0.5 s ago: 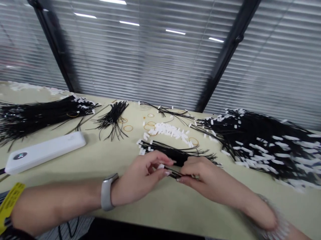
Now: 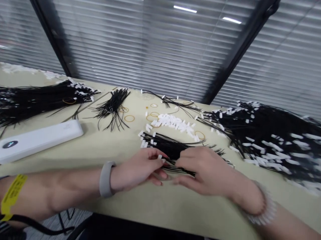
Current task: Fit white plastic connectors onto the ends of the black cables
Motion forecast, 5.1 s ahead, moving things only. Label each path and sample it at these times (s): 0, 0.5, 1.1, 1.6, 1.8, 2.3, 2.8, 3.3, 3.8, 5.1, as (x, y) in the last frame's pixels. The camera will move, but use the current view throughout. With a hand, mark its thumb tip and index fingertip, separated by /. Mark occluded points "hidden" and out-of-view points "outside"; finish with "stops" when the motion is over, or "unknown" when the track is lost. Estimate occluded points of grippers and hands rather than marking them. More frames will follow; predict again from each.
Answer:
black multi-wire cable harness: (186, 171) (186, 166) (196, 172) (198, 179) (198, 179) (197, 175) (189, 170) (185, 170) (182, 171) (186, 173)
white plastic connector: hidden hidden hidden hidden hidden (194, 127) (169, 152) (166, 158) (166, 163) (160, 160)
left hand: (170, 161)/(169, 161) (168, 159)/(171, 161) (169, 159)/(171, 161) (172, 171)/(175, 174) (171, 168)/(174, 172) (170, 164)/(173, 166) (169, 164)/(171, 164) (171, 168)/(168, 176) (170, 172)/(168, 178) (164, 163)/(171, 165)
right hand: (175, 173)/(181, 172) (177, 155)/(181, 164) (194, 151)/(195, 153) (192, 137)/(198, 140) (195, 137)/(198, 139) (194, 128)/(196, 130) (174, 149)/(167, 150) (174, 158)/(165, 156) (173, 160)/(162, 157) (194, 180)/(205, 187)

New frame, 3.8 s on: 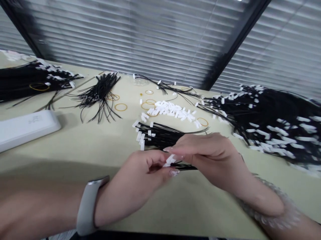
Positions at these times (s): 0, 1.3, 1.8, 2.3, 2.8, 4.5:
black multi-wire cable harness: (190, 167) (194, 170) (189, 177) (194, 173) (200, 173) (210, 170)
white plastic connector: (171, 160) (162, 155) (164, 157) (166, 152) (168, 148) (166, 147)
left hand: (175, 170)/(173, 177) (167, 159)/(175, 160) (173, 163)/(182, 166) (178, 160)/(179, 161) (180, 157)/(177, 164) (178, 154)/(176, 162)
right hand: (180, 155)/(166, 155) (205, 177)/(218, 184) (188, 165)/(192, 180) (194, 169)/(194, 174) (199, 157)/(198, 166) (217, 134)/(211, 129)

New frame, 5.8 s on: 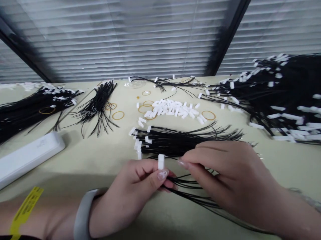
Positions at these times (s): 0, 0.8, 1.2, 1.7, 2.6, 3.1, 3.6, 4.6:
black multi-wire cable harness: (198, 191) (199, 213) (206, 199) (191, 182) (204, 184) (209, 185) (209, 188) (197, 199)
white plastic connector: (161, 161) (166, 176) (161, 165) (156, 156) (156, 154) (156, 154) (158, 156) (165, 165)
left hand: (172, 172)/(177, 181) (176, 187)/(177, 209) (178, 179)/(178, 186) (170, 163)/(174, 170) (172, 161)/(168, 171) (171, 162)/(168, 170) (174, 164)/(170, 173) (175, 174)/(178, 189)
right hand: (193, 165)/(185, 171) (182, 172)/(186, 184) (189, 157)/(187, 158) (198, 167)/(202, 175) (214, 159)/(219, 168) unknown

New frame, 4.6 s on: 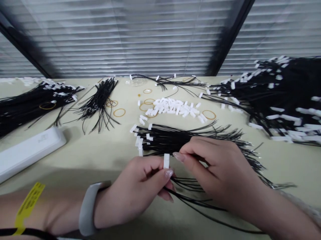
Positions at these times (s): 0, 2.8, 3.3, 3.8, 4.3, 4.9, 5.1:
black multi-wire cable harness: (198, 193) (201, 168) (198, 176) (199, 183) (200, 194) (204, 190) (189, 176)
white plastic connector: (167, 161) (149, 144) (155, 148) (159, 155) (163, 162) (161, 156) (155, 149)
left hand: (176, 170)/(179, 184) (158, 149)/(164, 154) (165, 154)/(170, 162) (174, 163)/(174, 172) (176, 172)/(176, 186) (175, 165)/(173, 175) (170, 155)/(171, 163)

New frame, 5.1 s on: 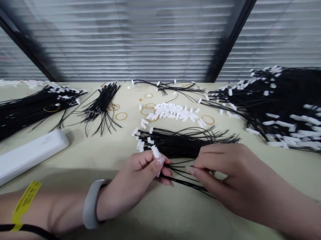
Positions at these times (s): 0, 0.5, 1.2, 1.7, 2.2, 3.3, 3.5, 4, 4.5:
black multi-wire cable harness: (188, 179) (180, 179) (183, 180) (197, 178) (206, 180) (198, 186) (198, 190) (200, 192) (201, 170)
white plastic connector: (155, 152) (155, 153) (157, 154) (156, 152) (159, 154) (162, 160) (163, 163) (163, 163) (152, 151)
left hand: (170, 158)/(171, 166) (169, 158)/(172, 164) (174, 160)/(174, 165) (171, 156)/(170, 163) (173, 160)/(172, 167) (173, 170)/(174, 178) (174, 172)/(175, 184) (175, 170)/(174, 182) (165, 157)/(169, 162)
right hand: (196, 168)/(205, 180) (186, 174)/(195, 189) (190, 174)/(196, 187) (210, 151)/(210, 157) (238, 137)/(260, 88) (191, 155)/(199, 172) (188, 157)/(190, 171) (190, 154)/(187, 161) unknown

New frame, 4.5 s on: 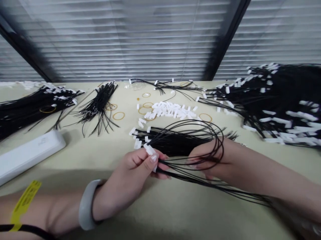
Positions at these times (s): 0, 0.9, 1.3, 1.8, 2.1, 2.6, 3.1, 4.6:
black multi-wire cable harness: (198, 168) (194, 158) (183, 162) (191, 181) (191, 182) (192, 186) (192, 189) (194, 207)
white plastic connector: (150, 150) (147, 143) (150, 146) (158, 156) (159, 156) (160, 158) (161, 160) (163, 170)
left hand: (162, 155)/(167, 161) (156, 147)/(161, 151) (162, 151)/(166, 156) (174, 163)/(173, 170) (175, 164)/(173, 172) (174, 165)/(173, 174) (175, 167)/(174, 178) (175, 179)/(173, 193)

